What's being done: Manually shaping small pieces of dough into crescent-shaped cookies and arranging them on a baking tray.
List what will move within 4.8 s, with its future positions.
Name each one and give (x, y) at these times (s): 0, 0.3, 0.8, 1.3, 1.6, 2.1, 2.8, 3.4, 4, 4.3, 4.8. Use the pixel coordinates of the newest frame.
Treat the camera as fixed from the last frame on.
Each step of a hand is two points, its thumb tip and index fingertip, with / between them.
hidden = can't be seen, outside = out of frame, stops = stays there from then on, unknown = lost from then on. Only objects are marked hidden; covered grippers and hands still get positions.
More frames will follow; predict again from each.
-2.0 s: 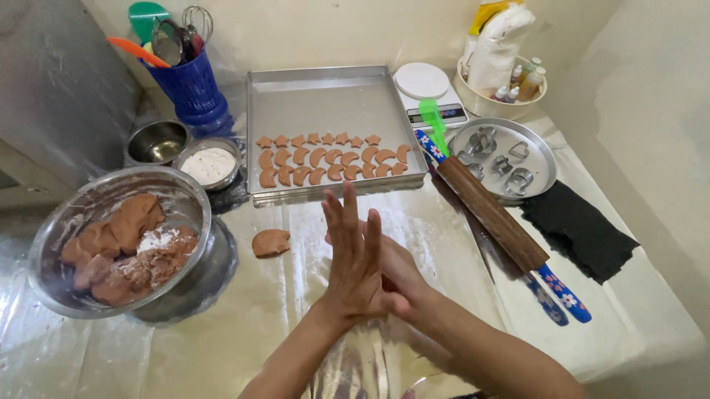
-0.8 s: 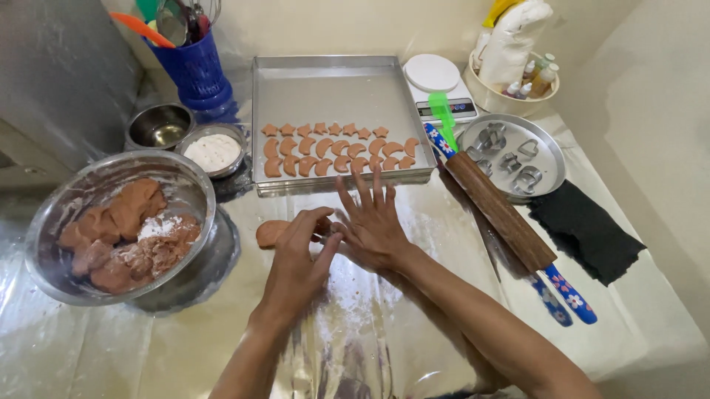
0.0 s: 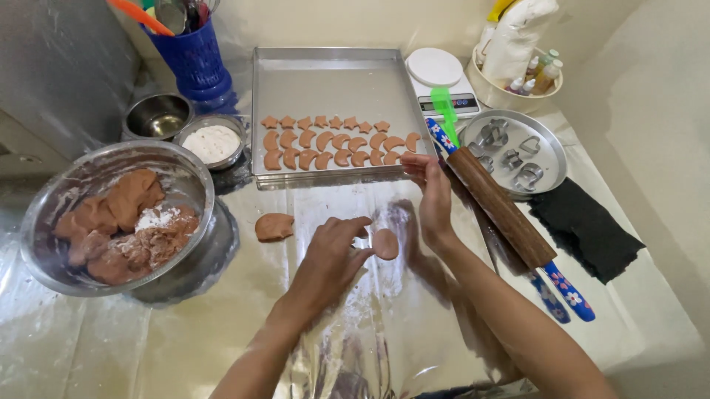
small metal star cookie cutter: (362, 236) (391, 233) (391, 234) (388, 239) (386, 238) (387, 241) (384, 237) (386, 239) (382, 239) (380, 242) hidden
left hand: (372, 251)/(371, 219) (394, 251)/(405, 220) (392, 251)/(401, 218) (383, 247)/(382, 238) (387, 248)/(380, 245) (386, 252)/(377, 253) (361, 249)/(390, 210) (369, 255)/(396, 209) (365, 260)/(395, 215) (368, 258)/(385, 215) (377, 256)/(402, 226)
right hand: (438, 158)/(404, 156) (427, 175)/(406, 178) (412, 191)/(403, 193) (400, 249)/(398, 237) (392, 253)/(395, 243) (391, 252)/(394, 248) (391, 252)/(387, 220) (392, 251)/(389, 224) (391, 250)/(388, 228) (389, 252)/(389, 230) (403, 243)/(393, 234)

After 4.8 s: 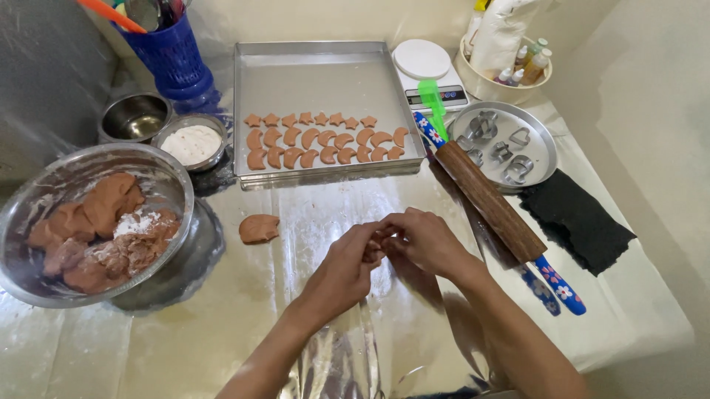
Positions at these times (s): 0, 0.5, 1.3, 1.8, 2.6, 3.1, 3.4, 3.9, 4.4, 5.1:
small piece of brown dough: (375, 254) (378, 251) (379, 269) (380, 268) (382, 266) (382, 267) (382, 268) (383, 265) (384, 263) (379, 271)
left hand: (363, 256)/(387, 225) (366, 246)/(377, 233) (373, 248)/(378, 231) (375, 252)/(377, 232) (375, 249)/(379, 230) (376, 251)/(379, 228) (377, 250)/(378, 232) (376, 251)/(376, 230) (376, 251)/(378, 230) (364, 253)/(374, 225)
right hand: (391, 241)/(380, 233) (358, 275)/(359, 217) (377, 263)/(369, 221) (386, 248)/(374, 223) (384, 241)/(375, 227) (388, 237)/(368, 225) (391, 240)/(369, 222) (398, 233)/(374, 216) (403, 231)/(387, 218) (381, 246)/(369, 220)

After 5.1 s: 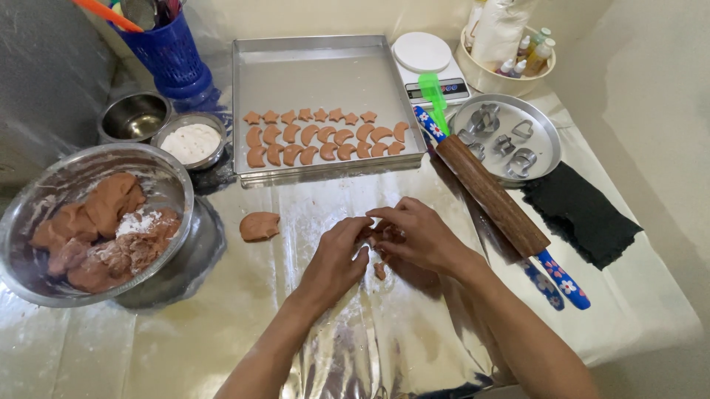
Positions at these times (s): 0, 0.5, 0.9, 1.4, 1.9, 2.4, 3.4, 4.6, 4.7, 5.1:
small metal star cookie cutter: (367, 235) (367, 231) (371, 224) (371, 223) stops
star-shaped dough cookie: hidden hidden hidden hidden (370, 230) (368, 228) (363, 219) (386, 120) stops
left hand: (364, 250)/(374, 221) (358, 243)/(371, 221) (356, 245)/(366, 206) (376, 238)/(372, 209) (378, 240)/(375, 219) (379, 239)/(378, 221) (356, 245)/(367, 199) (360, 242)/(367, 214) (363, 243)/(370, 218) (364, 243)/(372, 221)
right hand: (382, 243)/(369, 216) (382, 241)/(371, 211) (378, 235)/(368, 206) (377, 229)/(369, 206) (379, 221)/(372, 198) (381, 216)/(375, 196) (371, 222)/(365, 200) (387, 125)/(384, 117) (380, 119)/(382, 116) (380, 120)/(384, 117)

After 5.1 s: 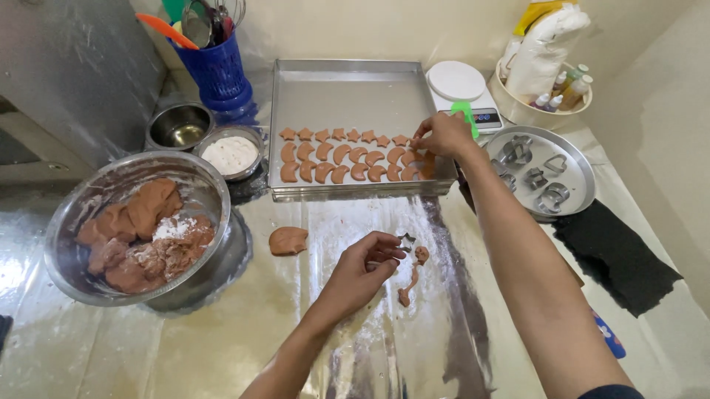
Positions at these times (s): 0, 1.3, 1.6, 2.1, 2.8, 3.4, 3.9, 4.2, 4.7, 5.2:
small metal star cookie cutter: (406, 242) (406, 242) (406, 242) (406, 242) (403, 243) (400, 245) (424, 233) (433, 228) (474, 192) (477, 191)
small piece of brown dough: (413, 276) (422, 259) (421, 265) (414, 274) (400, 259) (380, 251) hidden hidden hidden hidden
left hand: (394, 265)/(403, 244) (411, 295)/(409, 288) (409, 295)/(403, 293) (405, 276)/(416, 269) (401, 267)/(408, 235) (398, 257)/(389, 224) (401, 264)/(400, 252) (400, 259)/(409, 231) (468, 269)/(454, 213) (449, 213)/(445, 182)
right hand: (413, 143)/(416, 140) (417, 220)/(405, 212) (427, 273)/(430, 256) (402, 301)/(413, 264) (401, 261)/(402, 214) (408, 258)/(392, 239) (421, 243)/(419, 229) (425, 237)/(424, 225) (465, 206)/(470, 180) (471, 205)/(470, 181)

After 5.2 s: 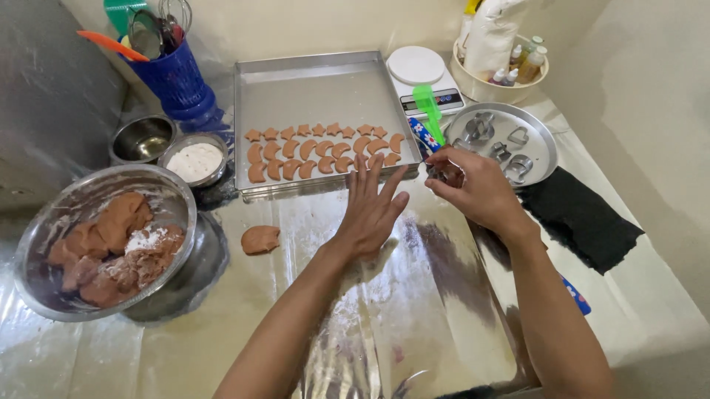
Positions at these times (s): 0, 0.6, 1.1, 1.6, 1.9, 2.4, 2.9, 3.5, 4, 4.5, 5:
small metal star cookie cutter: (436, 171) (430, 178) (425, 185) (426, 180) (412, 196) (366, 237) (369, 245) stops
left hand: (409, 195)/(407, 166) (423, 213)/(412, 172) (405, 198)/(399, 162) (423, 219)/(409, 179) (360, 191)/(356, 157) (318, 208)/(325, 193) (366, 251)/(362, 250) (359, 245)/(363, 242) (345, 247)/(373, 225) (344, 255)/(369, 235) (348, 261)/(375, 232)
right hand: (431, 186)/(428, 162) (425, 189)/(423, 166) (419, 195)/(416, 173) (425, 191)/(420, 168) (414, 208)/(405, 184) (371, 255)/(360, 234) (384, 252)/(382, 242) (378, 257)/(378, 250) (376, 256)/(378, 251) (380, 255)/(379, 250) (384, 253)/(383, 252)

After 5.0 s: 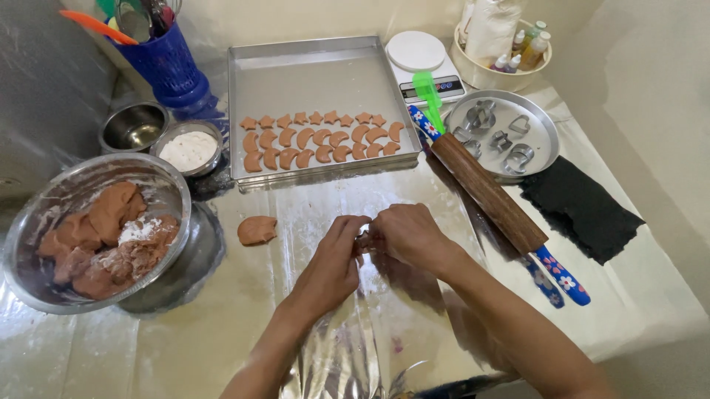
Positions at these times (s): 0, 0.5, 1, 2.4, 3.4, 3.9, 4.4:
small piece of brown dough: (363, 246) (363, 246) hidden (378, 231) (370, 226) stops
left hand: (345, 252)/(372, 222) (341, 267)/(360, 217) (353, 237)/(369, 214) (366, 245)/(368, 212) (364, 240)/(356, 199) stops
right hand: (381, 244)/(381, 243) (381, 245)/(381, 244) (380, 244)/(389, 247) (389, 225)/(387, 225) (386, 231)/(357, 215) (384, 233)/(357, 215) (391, 228)/(365, 211)

